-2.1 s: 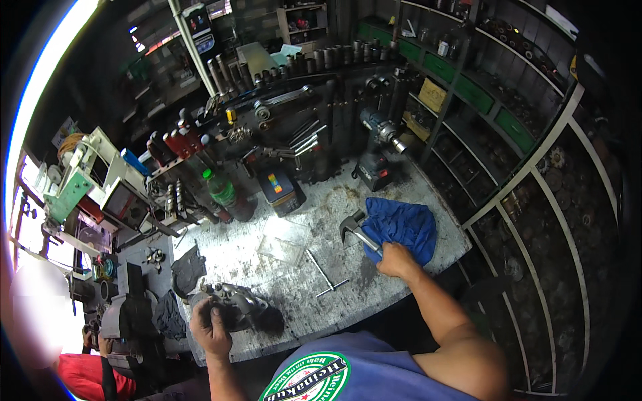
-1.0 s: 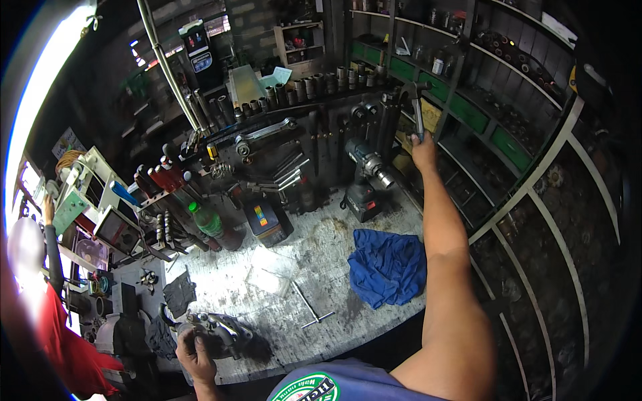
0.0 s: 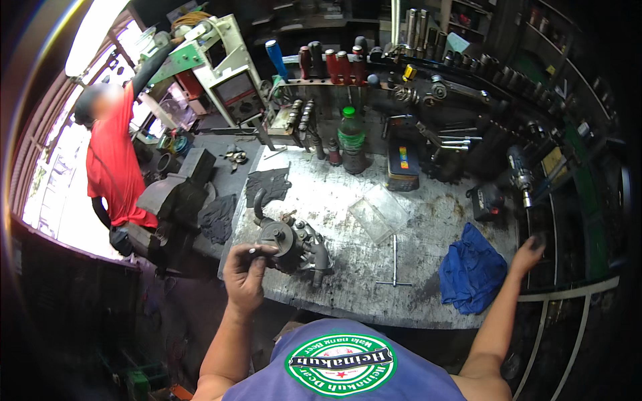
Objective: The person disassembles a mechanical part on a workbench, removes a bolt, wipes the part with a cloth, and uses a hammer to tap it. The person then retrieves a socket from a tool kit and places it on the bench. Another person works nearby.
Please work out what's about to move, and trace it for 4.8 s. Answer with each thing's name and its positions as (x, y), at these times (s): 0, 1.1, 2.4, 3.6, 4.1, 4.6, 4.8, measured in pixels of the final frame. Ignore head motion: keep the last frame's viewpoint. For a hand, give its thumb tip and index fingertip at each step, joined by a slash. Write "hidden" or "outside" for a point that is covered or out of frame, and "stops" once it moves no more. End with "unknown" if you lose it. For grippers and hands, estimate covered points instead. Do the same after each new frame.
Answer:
dark grey rag: (267, 185) (267, 185) (267, 185) (277, 194) (251, 211) (250, 220) (250, 220)
left hand: (262, 257)/(257, 248) (268, 229)/(266, 199) (224, 284)/(223, 280) (290, 177)/(293, 174) (260, 194)/(257, 195) (279, 148)/(280, 137) (291, 141)/(280, 121)
right hand: (533, 236)/(541, 234) (295, 210)/(294, 200) (414, 57)/(421, 53) (391, 308)/(398, 297) (396, 296)/(402, 284) (386, 298)/(391, 287) (383, 304)/(389, 294)

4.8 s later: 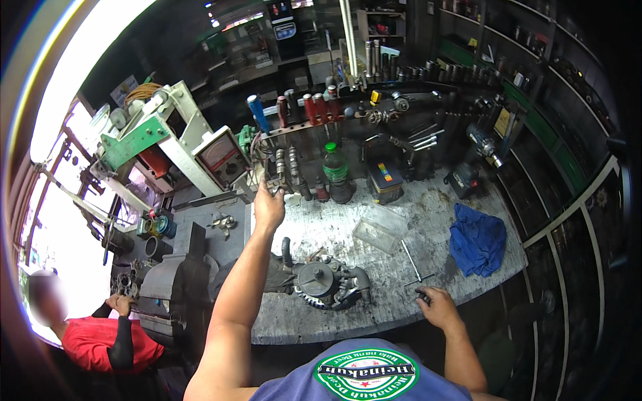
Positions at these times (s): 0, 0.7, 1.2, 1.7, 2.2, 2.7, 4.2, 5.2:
clear plastic box: (380, 231) (380, 229) (373, 229) (370, 224) (474, 205) (478, 174) hidden hidden
sliding T-handle wrench: (413, 266) (413, 266) (413, 266) (413, 266) (413, 266) (413, 266) (413, 266) (385, 330)
left hand: (281, 190)/(264, 175) (286, 182)/(274, 175) (269, 232)/(253, 220) (246, 321)/(238, 315) (277, 365)/(264, 362) (314, 331)/(301, 327) outside/(308, 400) (376, 338)/(369, 332)
right hand: (418, 300)/(419, 290) (399, 239)/(404, 229) (376, 247)/(376, 228) (384, 240)/(386, 221) (472, 224)/(485, 213) (472, 187)/(472, 177) (470, 208)/(469, 205) (403, 334)/(395, 330)

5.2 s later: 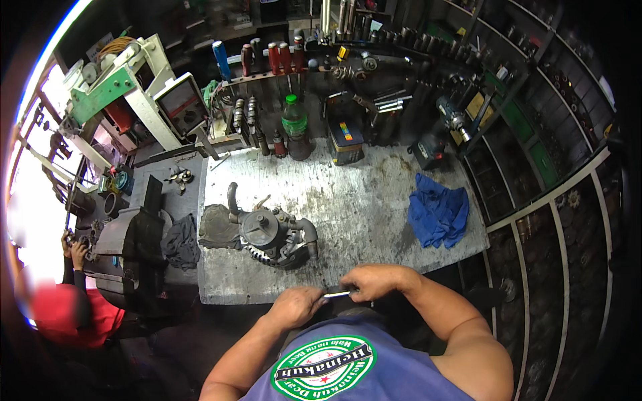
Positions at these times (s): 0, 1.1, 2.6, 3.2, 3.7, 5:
sliding T-handle wrench: (336, 295) hidden outside (446, 399) outside outside
left hand: (326, 302)/(319, 294) (395, 397)/(392, 397) outside outside outside outside
right hand: (355, 300)/(346, 295) (305, 213)/(299, 199) outside outside outside outside

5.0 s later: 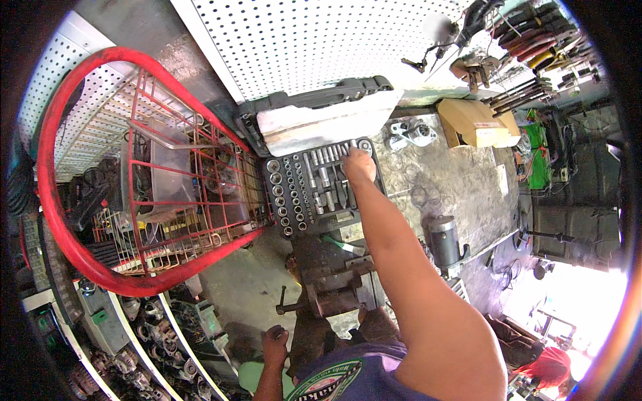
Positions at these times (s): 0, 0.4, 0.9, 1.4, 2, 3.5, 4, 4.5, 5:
sliding T-handle wrench: (278, 334) (284, 331) (291, 315) (304, 287) (266, 327) (267, 347) (269, 347) (267, 344) (276, 347)
socket extension bar: (347, 156) (346, 160) (323, 219) (328, 273) (387, 205) (359, 165) (357, 162) (362, 177) (362, 177)
left hand: (288, 333)/(280, 328) (293, 331)/(285, 325) (305, 318)/(292, 304) (305, 282)/(315, 286) (272, 321)/(271, 324) (274, 348)/(270, 348) (277, 348)/(274, 347) (277, 348)/(274, 341) (282, 348)/(278, 341)
right hand: (343, 158)/(351, 157) (342, 155)/(353, 158) (317, 221)/(322, 222) (325, 273)/(323, 275) (380, 212)/(381, 209) (355, 178)/(363, 173) (356, 176)/(365, 173) (370, 140)/(376, 118) (361, 130)/(348, 105)

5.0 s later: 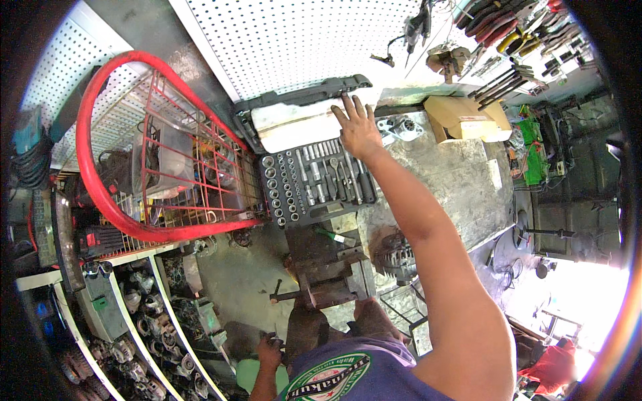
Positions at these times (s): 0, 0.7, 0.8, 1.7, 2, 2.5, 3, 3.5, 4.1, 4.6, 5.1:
sliding T-handle wrench: (271, 339) (291, 263) (290, 247) (276, 135) (258, 120) (259, 119) (262, 117) stops
stained white foam sheet: (313, 120) (327, 169) stops
left hand: (277, 340)/(273, 333) (286, 278)/(284, 270) (289, 258)/(285, 250) (264, 142)/(260, 138) (249, 128)/(230, 119) (255, 126)/(238, 118) (257, 125)/(241, 119) (253, 122)/(240, 120) (253, 122)/(237, 121) stops
right hand: (346, 126)/(334, 104) (302, 256)/(298, 232) (290, 251)/(290, 236) (272, 137)/(270, 138) (264, 123)/(265, 120) (263, 120)/(270, 115) (270, 119)/(275, 116) (268, 118)/(275, 119) (273, 117)/(287, 119) (277, 117)/(290, 123) (271, 116)/(294, 124)

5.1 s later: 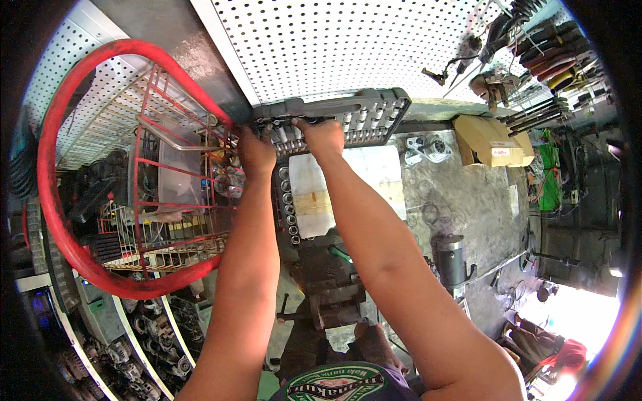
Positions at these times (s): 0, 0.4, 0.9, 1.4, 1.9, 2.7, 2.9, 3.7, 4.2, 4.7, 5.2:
green-handled brush: (341, 254) (341, 254) (341, 254) (341, 254) (341, 254) (341, 254) (341, 254) (341, 254) (341, 254) (344, 254) (311, 228)
stained white foam sheet: (351, 189) (351, 189) (351, 189) (351, 189) (351, 189) (348, 188) (343, 186) (334, 188) stops
black socket set case: (348, 144) (348, 144) (348, 144) (348, 144) (336, 146) (340, 158) (335, 157) (330, 154) stops
left hand: (266, 130)/(250, 122) (265, 129)/(254, 123) (264, 126)/(257, 122) (274, 123)/(258, 120) (276, 114)/(248, 110) (255, 118)/(235, 126) (253, 102)/(234, 118) (254, 97)/(227, 115) (312, 201)/(298, 183) (334, 257)/(332, 248) (319, 240)/(304, 226)
right hand: (293, 123)/(316, 133) (292, 124)/(317, 135) (291, 125)/(318, 131) (292, 122)/(319, 132) (332, 199)/(338, 203) (375, 210)/(396, 203) (377, 210)/(394, 197) (382, 208)/(389, 200) (366, 302)/(362, 288) (423, 332)/(422, 321) (406, 334)/(408, 323)

